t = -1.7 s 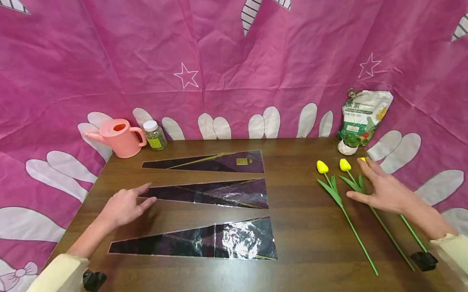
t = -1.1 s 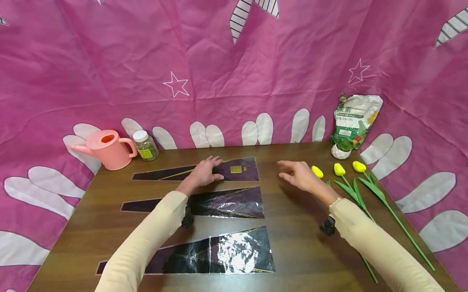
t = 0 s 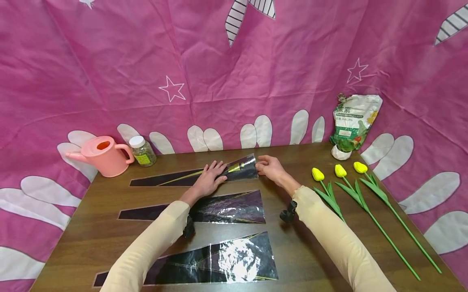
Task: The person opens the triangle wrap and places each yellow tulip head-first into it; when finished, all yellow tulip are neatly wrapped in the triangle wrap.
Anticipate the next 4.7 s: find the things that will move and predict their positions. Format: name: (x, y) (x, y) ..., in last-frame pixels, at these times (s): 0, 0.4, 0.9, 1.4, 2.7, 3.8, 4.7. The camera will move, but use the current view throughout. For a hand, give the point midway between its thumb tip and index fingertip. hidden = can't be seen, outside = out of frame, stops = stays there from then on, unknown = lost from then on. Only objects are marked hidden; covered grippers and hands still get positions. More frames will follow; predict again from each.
right hand: (255, 161) (252, 162) (252, 165) (252, 165) (252, 166) (253, 166) (247, 170)

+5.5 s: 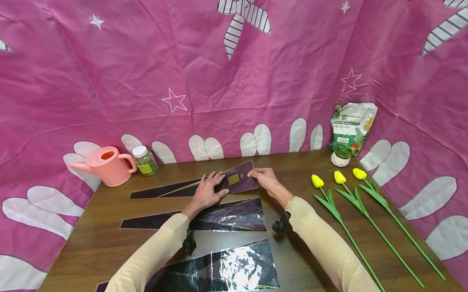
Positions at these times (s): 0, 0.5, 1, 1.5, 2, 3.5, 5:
right hand: (247, 174) (249, 175) (246, 180) (246, 183) stops

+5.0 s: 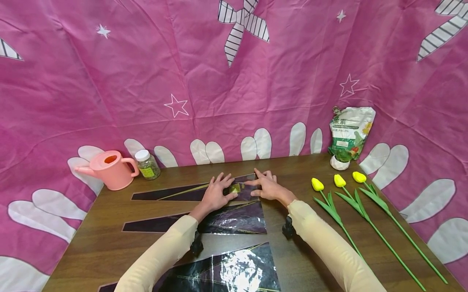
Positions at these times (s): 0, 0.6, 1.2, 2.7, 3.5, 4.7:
right hand: (245, 188) (245, 189) (246, 189) (259, 182) (341, 194) (334, 210)

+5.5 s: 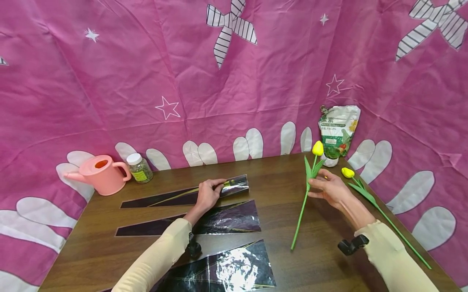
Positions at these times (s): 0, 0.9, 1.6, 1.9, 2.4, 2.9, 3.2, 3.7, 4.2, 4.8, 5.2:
yellow tulip: (307, 191) (290, 162) (281, 167) (277, 168) (270, 171) (263, 173) (260, 175) (253, 178) (247, 181) (239, 184) (237, 186)
right hand: (307, 177) (298, 156) (289, 159) (285, 161) (280, 165) (279, 164) (277, 166) (271, 172) (266, 176) (258, 179) (260, 182)

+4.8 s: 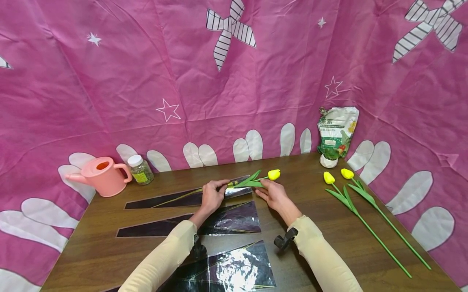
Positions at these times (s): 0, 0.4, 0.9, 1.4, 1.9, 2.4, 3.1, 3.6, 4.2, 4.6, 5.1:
yellow tulip: (238, 185) (237, 186) (238, 188) (239, 190) (240, 191) (238, 191) (225, 192) (222, 191) (215, 191) (213, 193) (207, 194)
right hand: (258, 180) (260, 183) (261, 186) (263, 192) (271, 187) (273, 183) (261, 184) (257, 183) (252, 184) stops

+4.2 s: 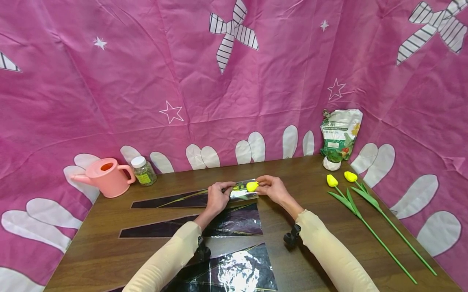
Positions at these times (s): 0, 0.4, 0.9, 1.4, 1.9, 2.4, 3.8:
yellow tulip: (217, 193) (215, 195) (210, 195) (206, 193) stops
left hand: (232, 186) (233, 187) (233, 186) (233, 182) (235, 196) (242, 217) (239, 215)
right hand: (254, 186) (252, 188) (251, 187) (249, 182) (260, 180) (260, 208) (260, 209)

